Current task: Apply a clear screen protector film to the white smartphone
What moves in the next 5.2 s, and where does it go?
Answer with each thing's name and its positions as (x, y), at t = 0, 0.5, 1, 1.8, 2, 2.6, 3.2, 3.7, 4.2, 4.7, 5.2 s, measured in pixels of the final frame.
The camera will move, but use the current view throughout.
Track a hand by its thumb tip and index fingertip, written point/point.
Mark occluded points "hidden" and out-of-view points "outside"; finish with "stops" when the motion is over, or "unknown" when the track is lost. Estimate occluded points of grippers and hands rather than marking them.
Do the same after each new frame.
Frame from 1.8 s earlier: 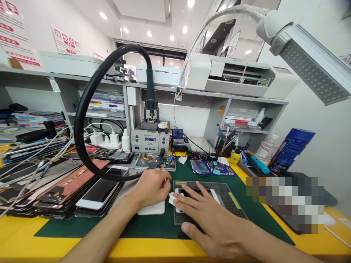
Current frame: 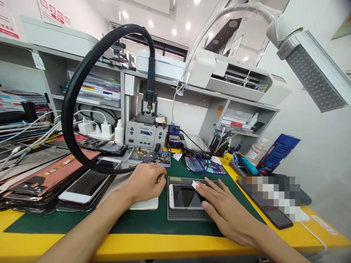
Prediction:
small white cleaning wipe: (196, 186) (170, 183) (168, 199) (205, 204) (210, 203) (205, 188) (178, 184) (170, 184) (170, 194) (182, 203) (209, 204)
left hand: (161, 176)/(165, 179) (136, 146)/(141, 145) (130, 144)/(133, 142) (133, 147)/(135, 144) (135, 147)/(137, 144) (137, 148)/(141, 147) (137, 148)/(142, 148) (138, 147)/(142, 148) (138, 149)/(142, 148) stops
right hand: (202, 203)/(193, 186) (173, 203)/(167, 184) (171, 231)/(161, 201) (214, 233)/(200, 205) (219, 231)/(206, 204) (210, 204)/(201, 187) (182, 202)/(176, 184) (174, 202)/(167, 185) (171, 224)/(164, 198) (187, 237)/(177, 207) (218, 233)/(205, 204)

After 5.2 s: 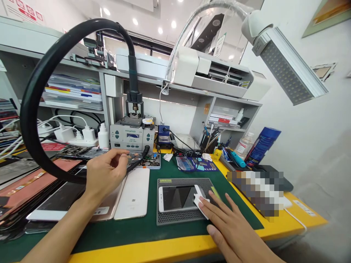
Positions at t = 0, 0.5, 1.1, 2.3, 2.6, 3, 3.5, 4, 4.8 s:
small white cleaning wipe: (199, 202) (198, 191) (181, 187) (158, 208) (177, 205) (199, 203) (198, 191) (184, 185) (154, 202)
right hand: (209, 230)/(195, 204) (205, 212)/(196, 191) (185, 205)/(178, 187) (162, 247)/(153, 211) (184, 238)/(173, 210) (209, 229)/(195, 203) (206, 212)/(196, 192) (186, 200)/(181, 184) (154, 235)/(150, 205)

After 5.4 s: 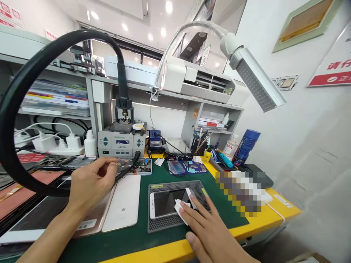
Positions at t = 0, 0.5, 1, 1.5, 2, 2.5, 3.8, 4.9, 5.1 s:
small white cleaning wipe: (180, 207) (202, 184) (203, 183) stops
right hand: (186, 237)/(175, 211) (207, 187)/(198, 178) (186, 183)/(180, 179) (201, 214)/(182, 180) (205, 217)/(183, 176) (202, 216)/(182, 176) (196, 211)/(180, 179) (176, 218)/(164, 188) (163, 222)/(155, 192)

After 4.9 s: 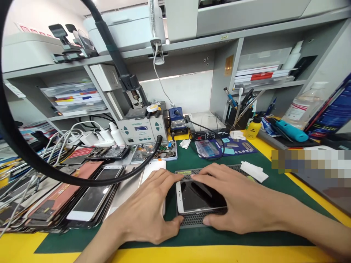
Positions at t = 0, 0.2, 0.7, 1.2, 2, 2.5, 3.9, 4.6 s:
white smartphone with black screen: (201, 197) (201, 197) (201, 197) (201, 196) (201, 195) (202, 192) (209, 185) (209, 185)
left hand: (175, 216)/(186, 178) (169, 214)/(181, 174) (170, 214)/(176, 168) (173, 216)/(176, 168) (175, 215)/(178, 167) (179, 208)/(178, 161) (197, 193)/(182, 158) (197, 192)/(184, 159)
right hand: (210, 222)/(191, 180) (193, 225)/(180, 184) (181, 219)/(172, 181) (181, 215)/(172, 178) (189, 214)/(174, 183) (189, 210)/(173, 178) (206, 200)/(190, 171) (206, 200)/(196, 177)

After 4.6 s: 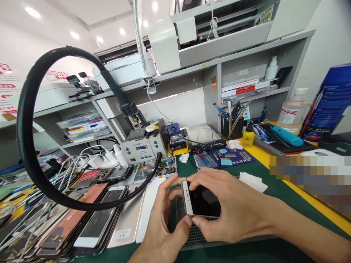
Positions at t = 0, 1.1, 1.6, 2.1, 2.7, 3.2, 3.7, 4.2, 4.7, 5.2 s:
white smartphone with black screen: (206, 200) (206, 200) (206, 200) (207, 200) (206, 202) (204, 202) (213, 189) (234, 190) (240, 193) (238, 194)
left hand: (190, 210)/(178, 176) (188, 211)/(177, 177) (189, 210)/(177, 177) (188, 211)/(176, 176) (190, 214)/(176, 177) (191, 215)/(174, 175) (196, 185)/(191, 152) (214, 184)/(222, 144) (215, 189)/(229, 143) (213, 190)/(227, 142)
right hand: (200, 217)/(189, 194) (201, 216)/(196, 198) (202, 217)/(199, 200) (203, 217)/(200, 200) (195, 220)/(193, 198) (209, 231)/(186, 189) (205, 208)/(194, 171) (228, 151)/(221, 163) (234, 151)/(229, 171) (236, 153)/(227, 174)

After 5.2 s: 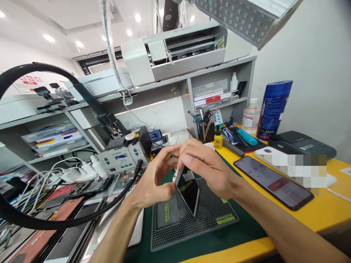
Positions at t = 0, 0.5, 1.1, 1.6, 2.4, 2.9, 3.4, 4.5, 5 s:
left hand: (173, 189)/(185, 148) (173, 193)/(185, 151) (172, 193)/(185, 151) (172, 193)/(184, 151) (171, 192)/(183, 150) (171, 192)/(183, 151) (175, 193)/(184, 151) (177, 199)/(189, 161) (177, 199)/(188, 160)
right hand: (184, 157)/(180, 175) (188, 157)/(182, 176) (187, 158)/(181, 176) (184, 162)/(180, 177) (177, 175)/(181, 175) (176, 178)/(181, 176) (172, 180)/(182, 176) (179, 186)/(186, 175) (180, 184)/(184, 175)

